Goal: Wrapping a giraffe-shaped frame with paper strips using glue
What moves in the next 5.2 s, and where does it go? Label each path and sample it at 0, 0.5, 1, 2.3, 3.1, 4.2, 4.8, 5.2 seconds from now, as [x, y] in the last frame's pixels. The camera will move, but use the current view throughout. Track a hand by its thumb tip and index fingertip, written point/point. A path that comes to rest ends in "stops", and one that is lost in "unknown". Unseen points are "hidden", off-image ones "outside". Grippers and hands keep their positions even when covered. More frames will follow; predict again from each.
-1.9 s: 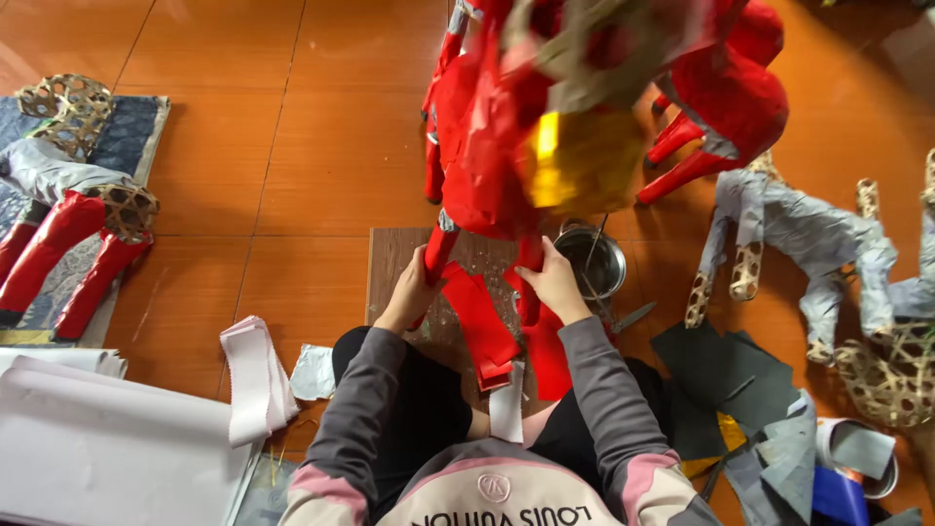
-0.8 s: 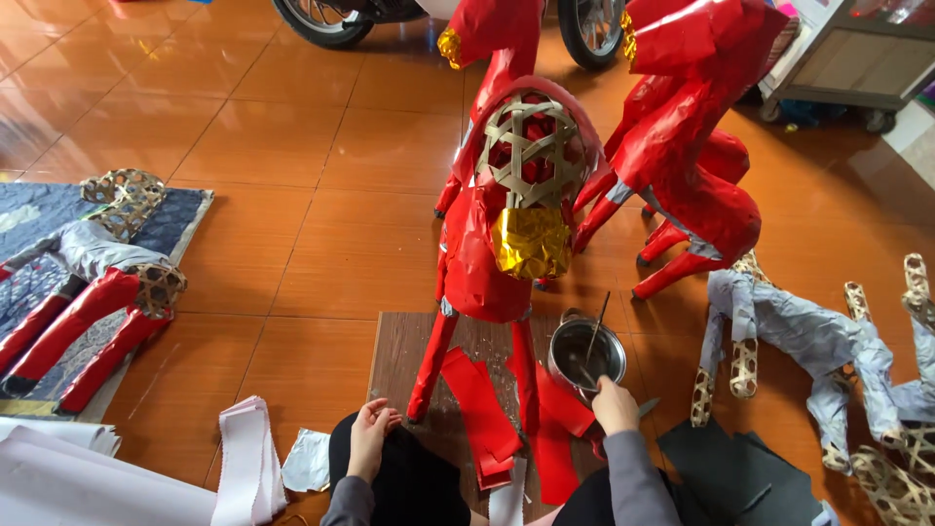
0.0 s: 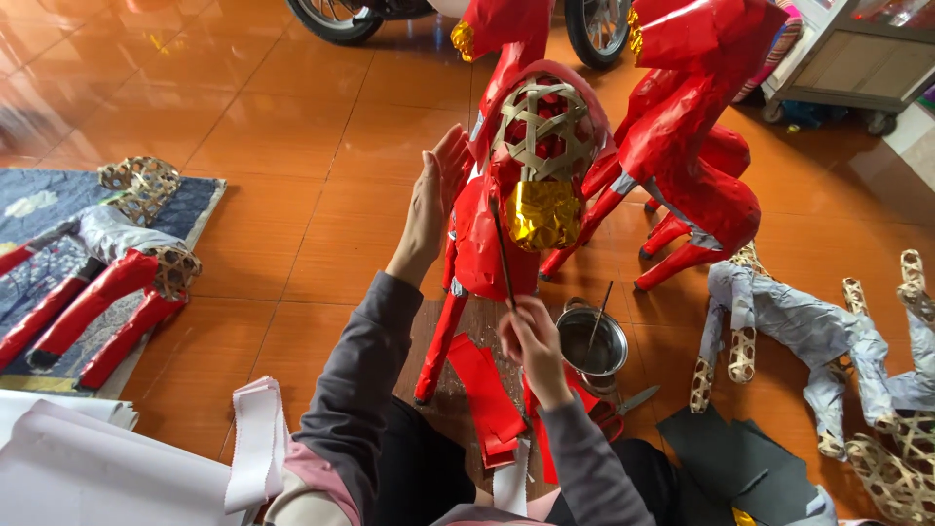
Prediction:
red paper-covered giraffe frame with gold muzzle: [511, 222] [510, 218] [511, 218] [503, 214] [514, 217] [511, 220] [498, 259] [498, 259]
thin glue brush: [504, 260] [485, 215] [480, 215] hidden hidden hidden hidden [590, 357]
left hand: [426, 151]/[458, 125] [429, 146]/[472, 122] [430, 140]/[472, 116] [473, 150]/[463, 113] [542, 154]/[497, 106] [479, 143]/[498, 146] [397, 284]/[407, 268] [464, 417]/[459, 426]
right hand: [514, 318]/[508, 303] [488, 270]/[478, 260] [482, 275]/[472, 265] [582, 175]/[597, 151] [576, 173]/[580, 160] [591, 191]/[581, 145] [557, 335]/[569, 312] [493, 465]/[481, 426]

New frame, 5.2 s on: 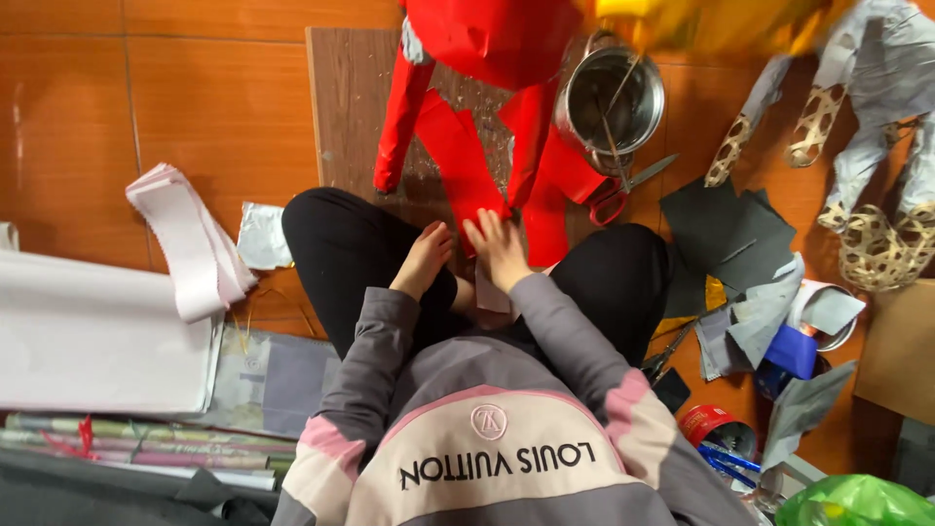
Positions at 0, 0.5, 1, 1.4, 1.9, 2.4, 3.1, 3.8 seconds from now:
thin glue brush: [612, 149] [612, 149] [612, 149] [612, 149] [612, 149] [612, 149] [594, 160] [565, 210]
small stack of red paper strips with white backs: [463, 168] [465, 173] [476, 215] [459, 196] [475, 184] [483, 178] stops
red paper strip with white back: [562, 161] [562, 161] [562, 161] [570, 178] [585, 204] [506, 227] [451, 187] [451, 187]
left hand: [446, 219]/[440, 222] [469, 234]/[461, 196] [467, 233]/[466, 217] [456, 214]/[437, 177] [452, 201]/[429, 175] [493, 267]/[492, 255] [462, 214]/[455, 199] [459, 203]/[444, 202]
right hand: [481, 259]/[466, 220] [483, 231]/[475, 227] [546, 190]/[542, 173] [580, 211]/[589, 199] [616, 242]/[617, 237] [539, 212]/[536, 202] [592, 191]/[602, 169] [584, 264]/[573, 250]

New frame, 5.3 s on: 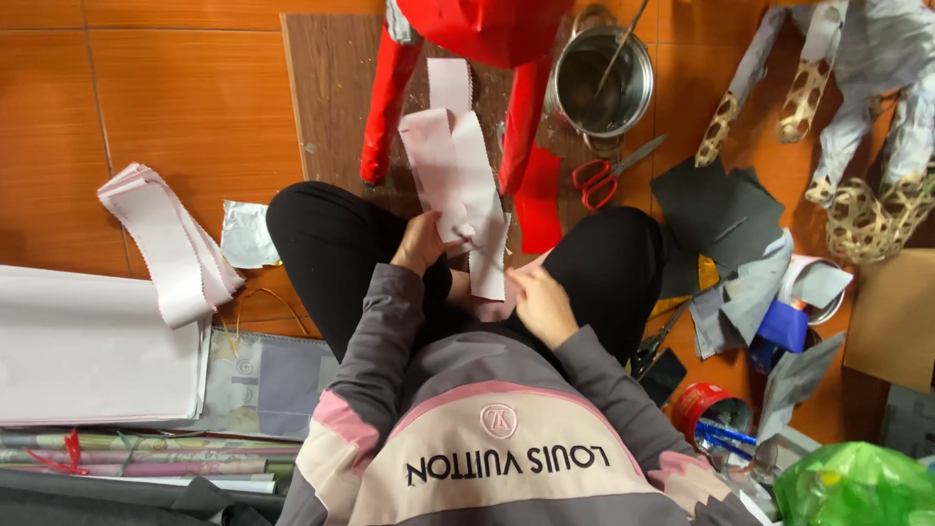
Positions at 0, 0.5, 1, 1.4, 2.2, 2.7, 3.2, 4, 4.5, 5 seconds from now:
red paper-covered giraffe frame with gold muzzle: [482, 29] [482, 29] [482, 29] [482, 29] [482, 29] [482, 29] [482, 29] [482, 29] outside outside
thin glue brush: [491, 259] [548, 231] [620, 109] hidden hidden hidden hidden hidden hidden hidden
red paper strip with white back: [437, 172] [437, 172] [441, 178] [469, 200] hidden hidden hidden hidden hidden hidden
left hand: [440, 206]/[447, 211] [441, 200]/[448, 199] [434, 211]/[441, 212] [441, 190]/[447, 184] unknown
right hand: [519, 290]/[505, 273] [571, 272]/[557, 264] [533, 195]/[531, 181] [525, 215]/[526, 225] unknown

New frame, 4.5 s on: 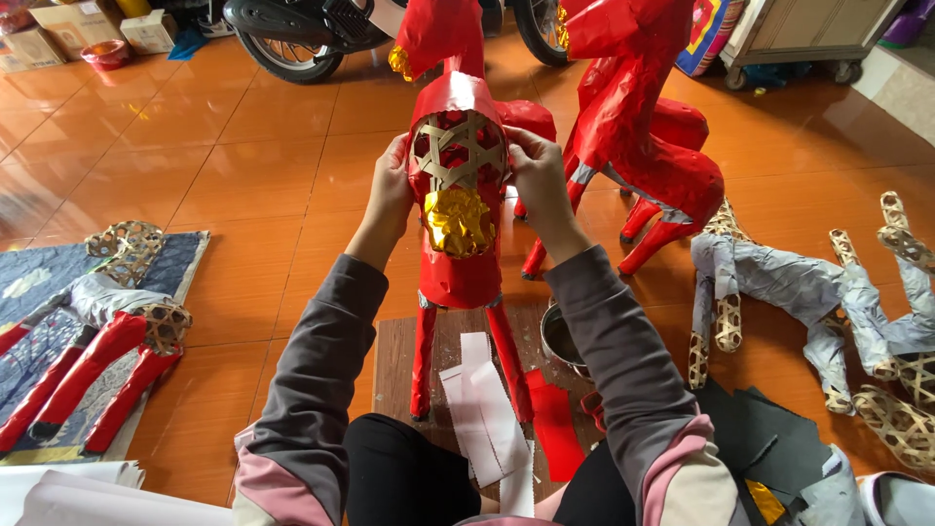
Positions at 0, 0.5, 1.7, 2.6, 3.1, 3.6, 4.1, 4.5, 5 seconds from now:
red paper-covered giraffe frame with gold muzzle: [460, 231] [460, 230] [449, 259] stops
thin glue brush: hidden hidden hidden hidden [609, 363] [590, 335] [570, 371] [556, 376] [581, 381]
red paper strip with white back: [466, 421] [466, 421] [466, 421] [466, 410] [467, 414] [470, 407] [466, 401] [468, 411] [466, 415]
left hand: [420, 144]/[431, 131] [405, 158]/[402, 126] [471, 460]/[463, 451] [477, 453]/[462, 448] [487, 461]/[464, 446] [480, 459]/[466, 442] [474, 447]/[467, 441] [482, 446]/[457, 432] [483, 434]/[471, 438]
right hand: [510, 144]/[492, 126] [522, 156]/[516, 132] [621, 412]/[621, 410] [632, 414]/[632, 418] [650, 342]/[649, 347] [595, 309]/[595, 308] [591, 397]/[590, 381] [561, 396]/[554, 395] [580, 398]/[561, 397]

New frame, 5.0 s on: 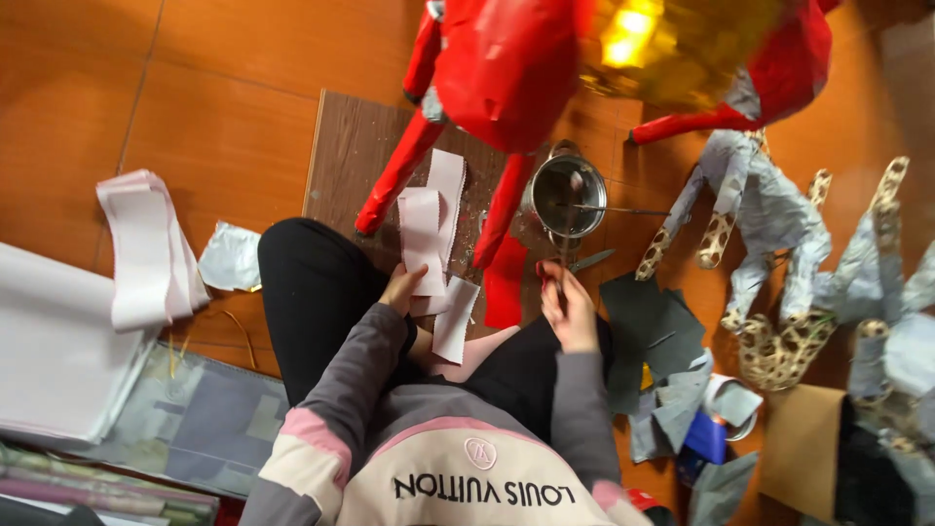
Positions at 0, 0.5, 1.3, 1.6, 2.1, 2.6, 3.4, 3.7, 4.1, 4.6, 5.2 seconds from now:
red paper-covered giraffe frame with gold muzzle: [519, 73] [519, 73] [519, 73] [519, 73] [519, 73] [519, 73] [519, 73] [519, 73] [519, 73] [519, 73] [564, 20]
thin glue brush: [565, 251] [431, 235] [463, 306] [471, 310] [436, 238] [445, 223] [614, 263] [614, 263] [614, 263] hidden hidden
red paper strip with white back: [421, 241] [414, 242] [416, 235] [416, 236] [415, 245] [417, 237] [456, 239] [486, 232] outside outside outside
left hand: [432, 263]/[414, 259] [428, 274]/[416, 257] [413, 256]/[414, 261] [415, 257]/[410, 262] [416, 266]/[406, 274] [416, 260]/[409, 266] [448, 220]/[472, 235] [440, 232]/[442, 204] unknown
right hand: [562, 271]/[543, 264] [447, 262]/[440, 244] [485, 339]/[475, 323] [488, 329]/[479, 317] [442, 251]/[443, 238] [453, 259]/[450, 230] [503, 246]/[503, 238] [598, 246]/[585, 244] outside outside outside

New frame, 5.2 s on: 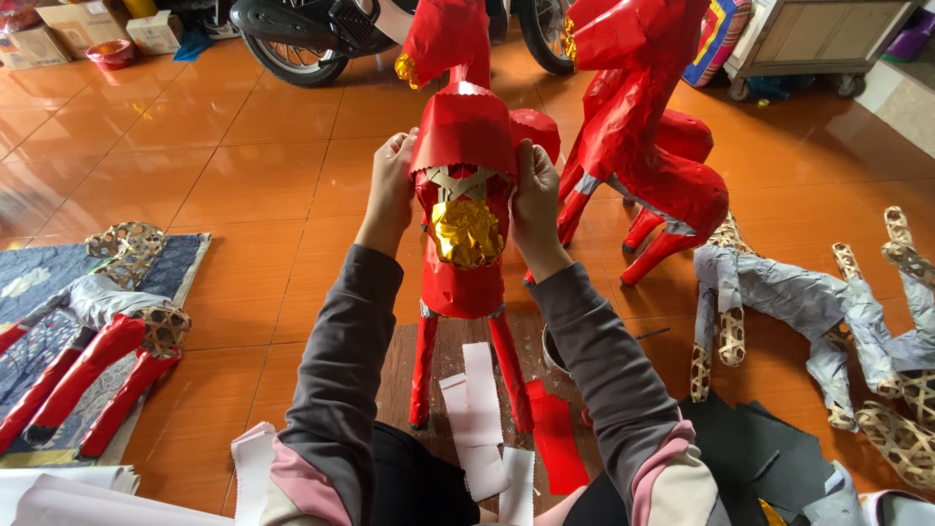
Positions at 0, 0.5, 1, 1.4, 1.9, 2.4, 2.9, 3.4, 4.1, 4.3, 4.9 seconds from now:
red paper-covered giraffe frame with gold muzzle: [465, 238] [465, 238] [466, 240] [460, 258] [481, 280] stops
thin glue brush: hidden hidden hidden hidden [597, 367] [579, 396] [561, 377] [532, 439] [496, 454] [521, 498] [507, 445]
red paper strip with white back: [463, 427] [463, 427] [463, 427] [463, 427] [461, 416] [500, 444] [475, 410] [475, 420] [474, 427] [476, 420] [473, 433]
left hand: [417, 127]/[423, 151] [419, 142]/[416, 132] [424, 186]/[431, 172] [418, 196]/[436, 204] [473, 434]/[464, 429] [488, 426]/[472, 425] [480, 433]/[477, 437] [485, 450]/[477, 444] [484, 464]/[485, 458] [476, 447]/[474, 454] [473, 464]/[475, 473]
right hand: [526, 139]/[515, 165] [508, 155]/[514, 141] [525, 152]/[478, 133] unknown

